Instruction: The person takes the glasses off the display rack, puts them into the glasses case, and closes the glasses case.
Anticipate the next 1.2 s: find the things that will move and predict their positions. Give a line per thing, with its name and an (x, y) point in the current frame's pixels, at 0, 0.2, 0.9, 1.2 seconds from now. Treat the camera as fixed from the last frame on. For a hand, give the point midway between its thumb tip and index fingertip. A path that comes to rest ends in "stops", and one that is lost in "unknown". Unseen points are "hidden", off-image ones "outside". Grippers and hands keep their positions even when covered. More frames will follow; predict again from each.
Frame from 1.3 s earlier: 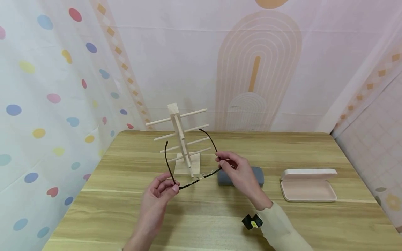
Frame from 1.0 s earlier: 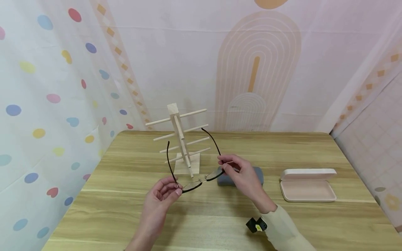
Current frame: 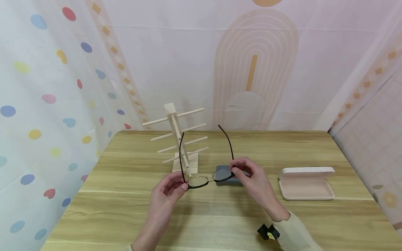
black-framed glasses: (210, 178) (214, 177) (223, 175) (227, 176)
left hand: (178, 179) (182, 177) (190, 172) (195, 172)
right hand: (222, 166) (226, 165) (235, 166) (240, 167)

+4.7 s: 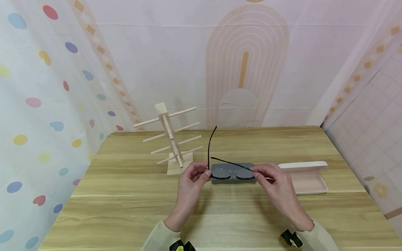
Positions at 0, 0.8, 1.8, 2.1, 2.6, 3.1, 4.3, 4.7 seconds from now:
black-framed glasses: (233, 175) (234, 175) (233, 175) (233, 175) (233, 176) (233, 176) (237, 175) (243, 174)
left hand: (200, 168) (201, 168) (202, 168) (202, 168) (204, 170) (204, 172) (208, 174) (213, 174)
right hand: (242, 171) (244, 171) (243, 173) (243, 173) (244, 173) (243, 173) (246, 171) (252, 170)

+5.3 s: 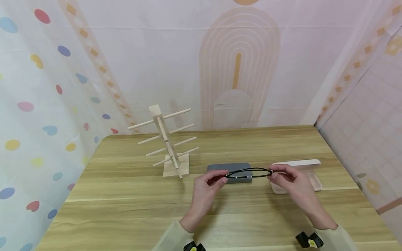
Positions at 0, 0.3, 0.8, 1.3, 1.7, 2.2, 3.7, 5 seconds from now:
black-framed glasses: (249, 174) (257, 174) (268, 175) (275, 175) (282, 176) (290, 178) (296, 180) (295, 181)
left hand: (219, 175) (225, 175) (236, 172) (242, 172) (249, 175) (257, 177) (264, 177) (262, 174)
right hand: (260, 170) (267, 170) (279, 170) (286, 171) (292, 170) (299, 171) (305, 174) (316, 168)

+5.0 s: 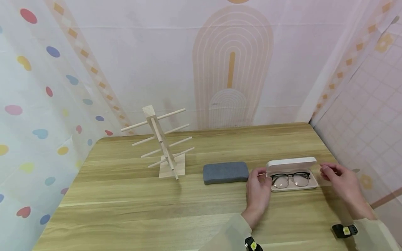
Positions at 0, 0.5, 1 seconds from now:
left hand: (258, 173) (259, 163) (262, 162)
right hand: (311, 166) (303, 160) (300, 160)

